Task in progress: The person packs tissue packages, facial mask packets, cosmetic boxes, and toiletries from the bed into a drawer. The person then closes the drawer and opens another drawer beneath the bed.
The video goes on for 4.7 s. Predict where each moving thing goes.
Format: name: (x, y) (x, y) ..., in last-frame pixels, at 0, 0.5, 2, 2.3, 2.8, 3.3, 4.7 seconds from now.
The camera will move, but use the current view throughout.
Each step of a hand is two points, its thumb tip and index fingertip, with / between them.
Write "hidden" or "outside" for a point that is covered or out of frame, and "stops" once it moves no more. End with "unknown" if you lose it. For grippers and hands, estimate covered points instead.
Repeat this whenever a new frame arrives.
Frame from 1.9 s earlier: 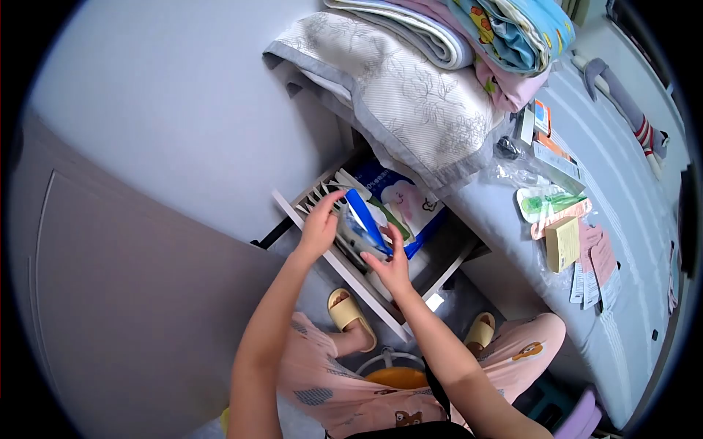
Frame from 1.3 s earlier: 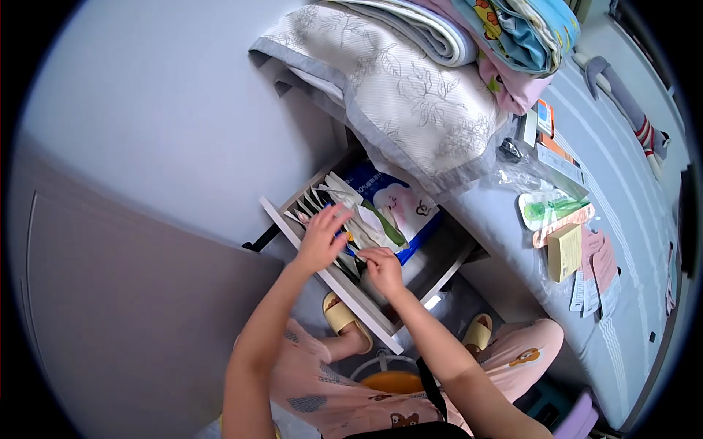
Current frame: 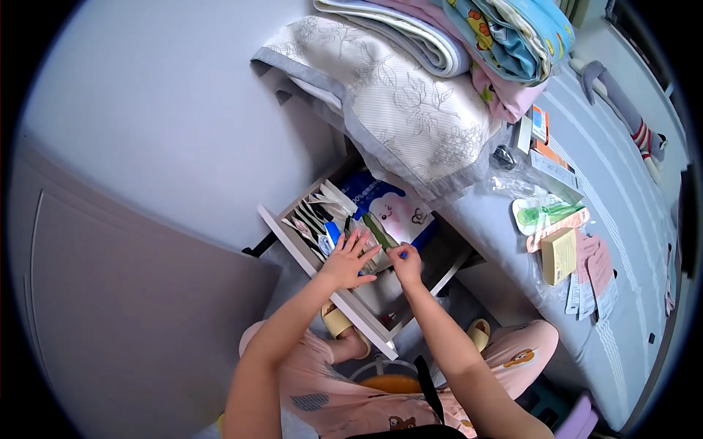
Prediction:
pink mask packets: (591, 274) (591, 274) (610, 277) (606, 301) (444, 298) (408, 280) (386, 255)
left hand: (373, 278)/(379, 246) (380, 271)/(377, 235) (599, 295)/(597, 280) (579, 320)/(583, 296) (437, 319)/(424, 289) (387, 291)/(381, 262) (446, 280)/(458, 276)
right hand: (391, 252)/(392, 252) (380, 248)/(384, 239) (595, 310)/(595, 307) (601, 319)/(611, 304) (441, 316)/(459, 292) (401, 295)/(411, 279) (502, 300)/(506, 290)

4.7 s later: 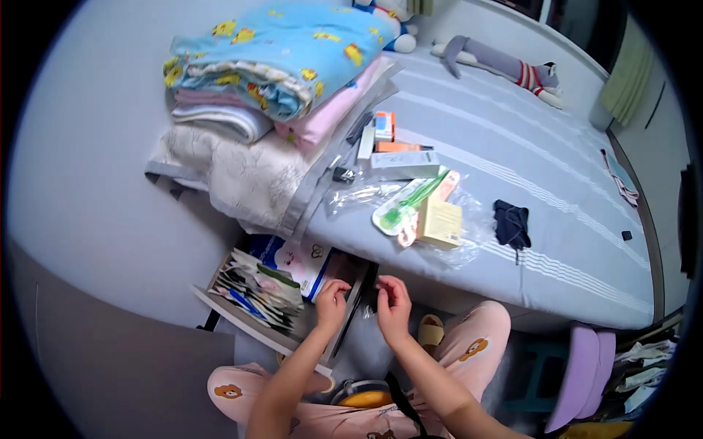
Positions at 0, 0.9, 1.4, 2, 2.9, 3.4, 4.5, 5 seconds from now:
packaged toothbrushes: (414, 204) (430, 195) (426, 207) (432, 214) (395, 266) (371, 280) (340, 299) (323, 321)
clear plastic bag: (458, 239) (458, 239) (452, 233) (437, 235) (395, 258) (352, 275) (319, 284) (315, 304)
pale yellow box: (439, 223) (496, 218) (500, 237) stops
left hand: (338, 292)/(346, 285) (414, 228)/(415, 205) (398, 249)/(411, 217) (393, 241)/(391, 238) (382, 262)/(365, 245) (349, 272)/(340, 258) (310, 285)/(294, 280) (302, 302)/(329, 305)
right hand: (385, 289)/(384, 279) (500, 223)/(506, 221) (450, 267)/(448, 249) (471, 243)/(474, 249) (392, 292)/(396, 261) (386, 282)/(368, 289) (339, 324)/(336, 300) (325, 312)/(317, 328)

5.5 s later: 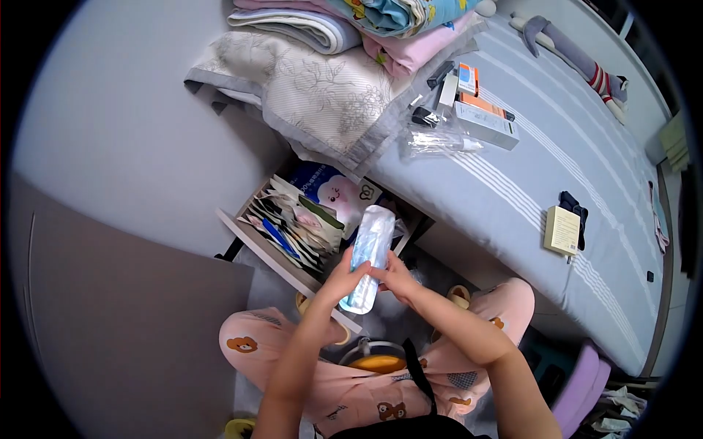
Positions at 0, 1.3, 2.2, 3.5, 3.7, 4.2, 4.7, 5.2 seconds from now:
clear bag of small toiletries: (442, 142) (453, 137) (421, 126) (380, 227) (368, 238) stops
long silver-white box: (487, 125) (484, 121) (470, 160) (433, 262) (412, 262) (395, 274) (342, 275) (336, 270)
long orange box: (482, 105) (482, 105) (490, 145) (410, 255) (387, 258) (349, 257) (311, 251) (308, 256)
slim dark blue box: (509, 115) (509, 115) hidden (411, 285) (383, 290) (337, 271) (289, 264) (283, 266)
left hand: (368, 265)/(358, 246) (453, 157)/(454, 124) (426, 140)/(412, 128) (371, 231)/(363, 214) (385, 249)/(379, 235) (347, 258)/(344, 251) (299, 252)/(293, 237) (293, 254)/(285, 243)
right hand: (366, 270)/(368, 256) (508, 138)/(523, 126) (489, 191)/(508, 151) (435, 274)/(421, 264) (422, 271)/(397, 265) (391, 271)/(386, 274) (338, 280)/(340, 265) (337, 286)/(335, 262)

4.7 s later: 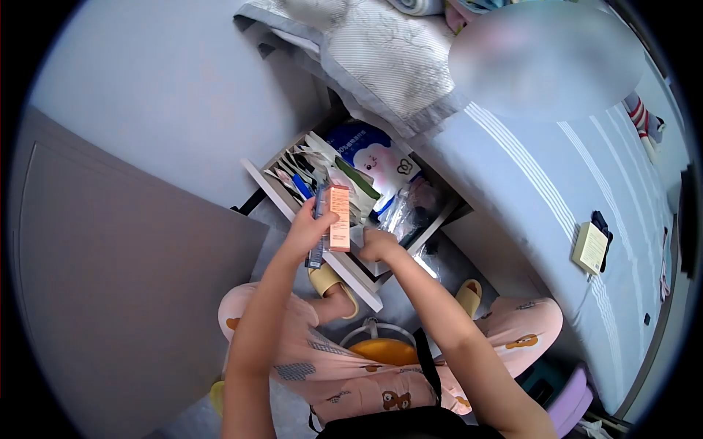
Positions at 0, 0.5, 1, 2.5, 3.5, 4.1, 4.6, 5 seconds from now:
long orange box: (339, 217) (334, 221) (339, 220) (361, 255) stops
slim dark blue box: (319, 227) (310, 228) (313, 225) (366, 228) (372, 227) hidden hidden hidden
slim white box: (505, 84) (505, 84) (505, 84) (505, 84) (505, 84) (505, 84) (513, 70) (500, 130)
orange, blue and white box: (526, 80) (526, 80) (526, 80) (526, 80) (526, 80) (526, 80) (529, 73) (522, 129)
left hand: (333, 216)/(327, 199) (325, 217)/(316, 204) (331, 216)/(321, 200) (353, 218)/(346, 203) (356, 202)/(355, 191) (507, 150)/(511, 130) (504, 91)/(500, 67) (491, 156)/(484, 121)
right hand: (363, 253)/(367, 237) (359, 258)/(360, 233) (368, 253)/(366, 244) (377, 250)/(378, 240) (372, 246)/(374, 246) (531, 129)/(540, 121) (519, 79)/(534, 76) (534, 151)/(536, 138)

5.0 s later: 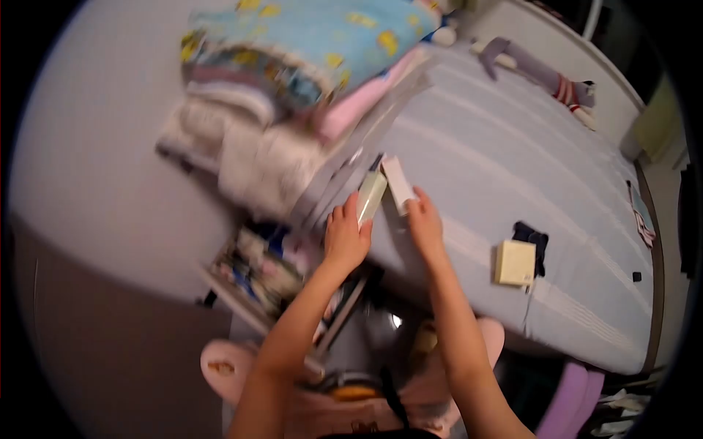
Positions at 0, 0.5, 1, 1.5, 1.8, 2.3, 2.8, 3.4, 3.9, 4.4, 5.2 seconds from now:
pale yellow box: (515, 263) (515, 263) (515, 263) (515, 263) (515, 263) (515, 263) (515, 263) (512, 263) (318, 305) (305, 297) (309, 296)
slim white box: (370, 198) (269, 308) (292, 315) (280, 319) (297, 317) (296, 328) (307, 331) stops
orange, blue and white box: (399, 184) (304, 314) (308, 302) (304, 305) (301, 305) (309, 306) (320, 319) stops
navy cloth pouch: (532, 241) (532, 241) (532, 241) (532, 241) (532, 241) (532, 241) (532, 241) (532, 244) (403, 314) (359, 333) (402, 322)
left hand: (367, 224)/(353, 195) (274, 319)/(264, 308) (293, 323)/(298, 317) (281, 327)/(273, 313) (299, 325)/(290, 310) (275, 327)/(274, 313) (374, 303)/(381, 297) (524, 278)/(501, 243) (311, 314)/(296, 307) (296, 309)/(284, 299) (291, 328)/(265, 326)
right hand: (410, 203)/(416, 186) (312, 315)/(317, 307) (300, 301)/(298, 303) (306, 317)/(312, 317) (300, 306)/(294, 307) (295, 327)/(296, 316) (424, 310)/(426, 300) (531, 256)/(545, 246) (432, 310)/(422, 291) (382, 328)/(373, 318) (421, 325)/(410, 307)

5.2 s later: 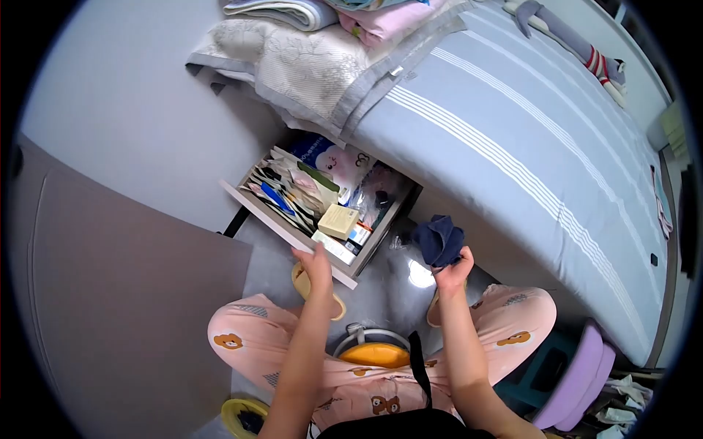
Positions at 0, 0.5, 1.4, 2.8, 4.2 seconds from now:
navy cloth pouch: (439, 241) (414, 277) (360, 277) (448, 261) (409, 277)
small black item in clear wrapper: (402, 239) (404, 236) (356, 227) hidden hidden
grey wooden drawer: (287, 234) (287, 234) (282, 239) (361, 172) (388, 176)
grey wooden drawer: (467, 225) (467, 225) (467, 225) (467, 225) (454, 267)
left hand: (320, 247)/(291, 246) (333, 248)/(333, 223) (323, 261)/(315, 243) (401, 202)/(388, 182) (405, 273)/(403, 267)
right hand: (459, 248)/(448, 227) (414, 248)/(414, 240) (363, 254)/(365, 233) (466, 262)/(471, 255) (457, 285)/(464, 281)

